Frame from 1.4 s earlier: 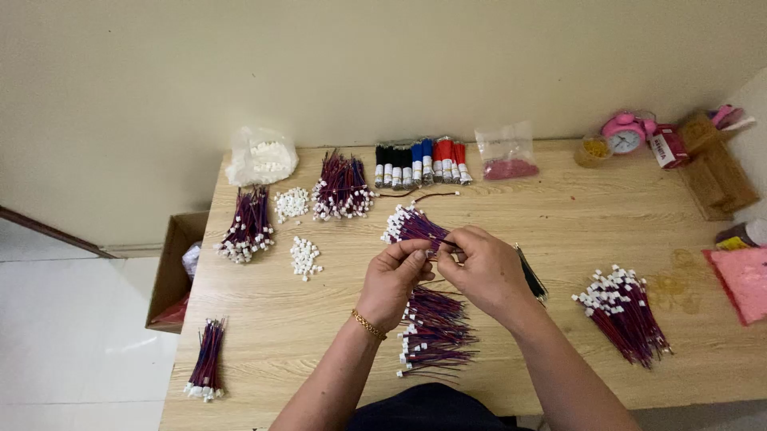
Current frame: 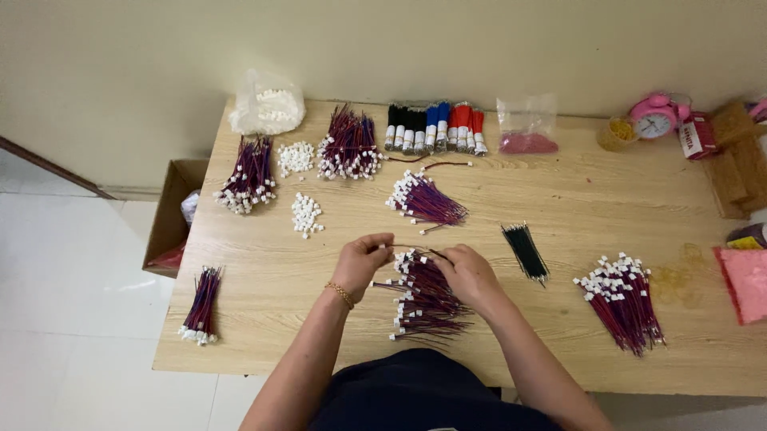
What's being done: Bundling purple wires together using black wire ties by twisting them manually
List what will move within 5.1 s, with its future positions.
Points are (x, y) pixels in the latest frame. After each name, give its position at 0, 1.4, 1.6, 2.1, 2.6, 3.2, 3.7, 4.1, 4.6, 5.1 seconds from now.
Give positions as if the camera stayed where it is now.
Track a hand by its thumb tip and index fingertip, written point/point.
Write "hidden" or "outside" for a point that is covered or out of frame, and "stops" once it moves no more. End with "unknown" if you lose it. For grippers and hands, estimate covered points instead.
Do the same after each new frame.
thin bunch of black wires: (441, 256) (449, 237) (444, 240) (436, 240) (439, 245) (437, 256) (465, 219) (461, 227) (455, 236) (452, 234)
red and purple wire with white connector: (403, 247) (417, 234) (418, 237) (418, 235) (421, 242) (428, 246) hidden hidden hidden hidden
left hand: (391, 251)/(392, 238) (411, 230)/(416, 227) (410, 231)/(416, 229) (411, 231)/(417, 230) (417, 239)/(423, 241) (415, 240)/(410, 232) (418, 229)/(418, 224) (412, 220)/(416, 209) (417, 232)/(423, 224) (420, 233)/(425, 224)
right hand: (436, 259)/(438, 262) (436, 239)/(435, 238) (428, 245)/(429, 243) (424, 243)/(428, 246) (429, 248)/(432, 249) (432, 259)/(437, 267) (460, 224)/(460, 226) (447, 226)/(443, 223) (441, 233)/(444, 230) (438, 234)/(444, 232)

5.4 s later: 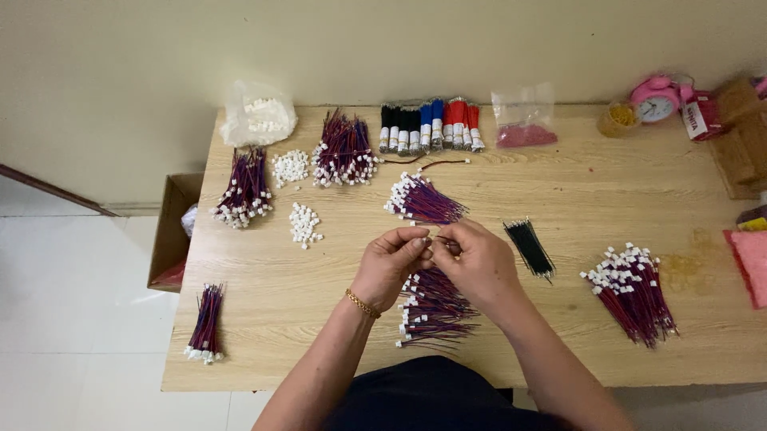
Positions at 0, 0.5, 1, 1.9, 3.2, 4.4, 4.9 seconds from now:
thin bunch of black wires: (447, 242) (437, 252) (436, 252) (447, 233) (450, 238) hidden hidden
red and purple wire with white connector: (428, 243) (422, 259) hidden hidden hidden hidden hidden
red and purple wire with white connector: hidden (434, 219) (431, 222) (423, 225) (431, 237) (440, 261) hidden
left hand: (422, 242)/(426, 233) (418, 258)/(422, 253) (414, 233)/(411, 225) (413, 228)/(416, 218) (423, 236)/(428, 228) (428, 269)/(423, 260) (414, 271)/(412, 268)
right hand: (431, 243)/(437, 241) (427, 257)/(431, 257) (432, 252)/(434, 255) (435, 234)/(439, 231) (438, 237)/(443, 238) (523, 227)/(540, 223) (523, 232)/(534, 238)

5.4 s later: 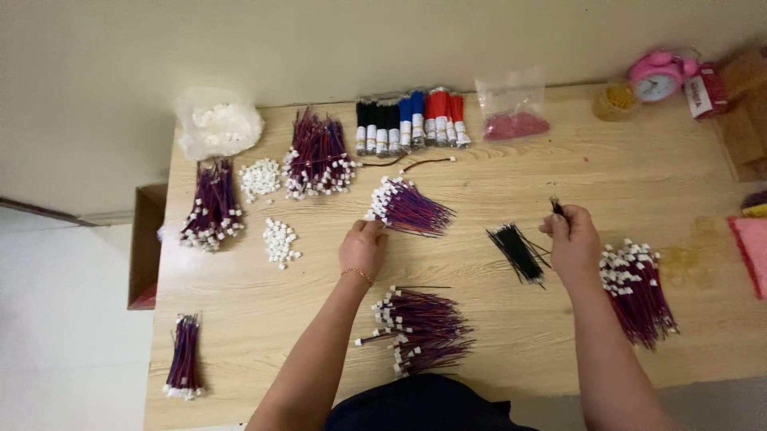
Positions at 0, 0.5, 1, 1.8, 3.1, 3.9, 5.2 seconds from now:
thick bunch of black wires: (560, 214) (571, 241) (519, 262) (475, 253) (423, 264) (422, 267) (454, 243)
red and purple wire with white connector: (395, 230) (400, 230) (395, 248) (408, 258) (402, 271) (405, 270) hidden
left hand: (383, 237)/(381, 228) (384, 235)/(380, 232) (374, 259)/(373, 255) (390, 258)/(387, 251) (397, 263)/(405, 257) (401, 264)/(406, 261) (392, 225)/(392, 222)
right hand: (560, 218)/(560, 214) (578, 232)/(573, 229) (500, 275)/(510, 265) (464, 255)/(466, 261) (415, 275)/(425, 261) (413, 276)/(424, 265) (440, 244)/(442, 247)

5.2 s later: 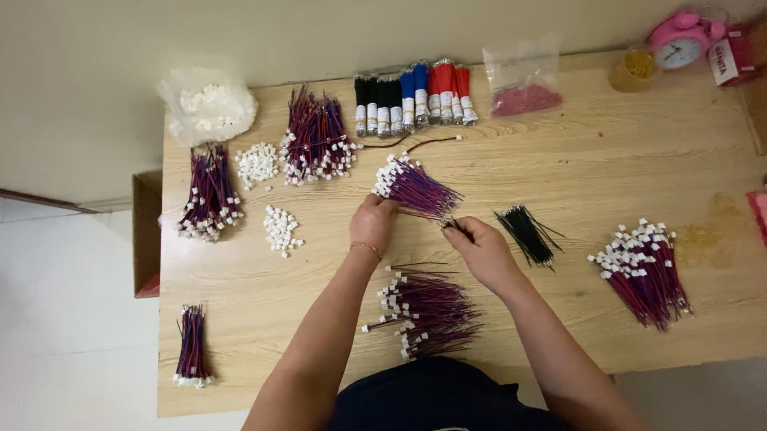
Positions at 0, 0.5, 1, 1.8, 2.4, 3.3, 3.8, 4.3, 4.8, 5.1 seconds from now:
thick bunch of black wires: (461, 231) (450, 245) (447, 264) (437, 270) (436, 265) (423, 262) (470, 233) (441, 247) (437, 266) (447, 266)
red and purple wire with white connector: (415, 213) (402, 229) (415, 259) (408, 266) (412, 264) (405, 267) (412, 265) hidden hidden hidden
red and purple wire with white connector: hidden hidden hidden hidden hidden (409, 244) (409, 244) (401, 250) (415, 283) (419, 282)
left hand: (396, 211)/(396, 208) (389, 240)/(390, 235) (405, 262)/(409, 257) (400, 261)/(404, 245) (405, 262)/(408, 246) (402, 262)/(403, 251) (393, 270)/(395, 264) (381, 244)/(380, 240) (418, 264)/(417, 259) (413, 263)/(418, 261)
right hand: (447, 232)/(448, 235) (433, 248)/(434, 246) (429, 267)/(429, 263) (421, 271)/(425, 257) (419, 271)/(428, 261) (408, 265)/(413, 263) (463, 233)/(453, 236) (436, 250)/(432, 255) (433, 268)/(426, 269) (428, 271)/(429, 265)

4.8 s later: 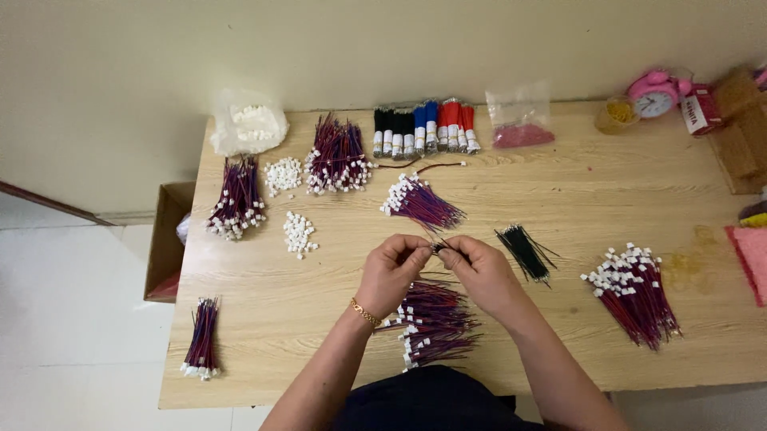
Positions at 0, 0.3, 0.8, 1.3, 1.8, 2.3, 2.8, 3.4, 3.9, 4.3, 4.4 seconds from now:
thick bunch of black wires: (447, 249) (456, 251) (453, 254) (452, 252) (439, 255) (491, 223) (475, 233) (466, 222) (455, 242) stops
red and purple wire with white connector: (431, 249) (433, 255) (429, 255) (431, 254) (423, 256) (420, 264) hidden hidden hidden hidden hidden
red and purple wire with white connector: hidden hidden hidden hidden hidden hidden (414, 213) (410, 196) (431, 238) stops
left hand: (429, 251)/(429, 248) (425, 252)/(429, 251) (420, 246)/(430, 247) (421, 246)/(431, 249) (421, 252)/(427, 256) (394, 240)/(390, 233) (401, 212)/(400, 207) (388, 190)/(391, 184) (432, 240)/(430, 232) (429, 242)/(430, 237) (424, 243)/(428, 236)
right hand: (444, 250)/(437, 253) (440, 253)/(440, 250) (435, 256)/(442, 253) (440, 256)/(447, 252) (428, 257)/(435, 254) (482, 223)/(475, 231) (467, 233)/(467, 238) (460, 223)/(456, 228) (441, 243)/(438, 241) stops

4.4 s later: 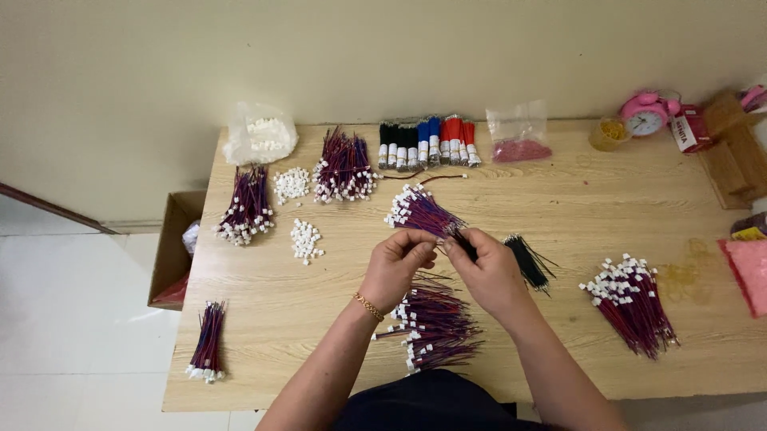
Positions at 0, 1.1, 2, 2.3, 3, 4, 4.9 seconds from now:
thick bunch of black wires: (464, 244) (462, 246) (482, 239) (475, 237) (464, 237) (463, 245) (462, 251)
red and purple wire with white connector: (437, 245) (438, 250) (421, 272) hidden hidden hidden hidden
red and purple wire with white connector: hidden hidden hidden hidden (417, 225) (440, 241) (431, 252)
left hand: (430, 245)/(434, 239) (430, 250)/(435, 242) (400, 272)/(404, 266) (407, 223)/(405, 213) (401, 221)/(401, 216) (438, 243)/(438, 235) (425, 253)/(430, 241)
right hand: (450, 247)/(447, 241) (448, 248)/(451, 244) (471, 238)/(465, 248) (469, 239)/(468, 249) (453, 236)/(452, 237) (451, 248)/(451, 246) (446, 253)/(449, 247)

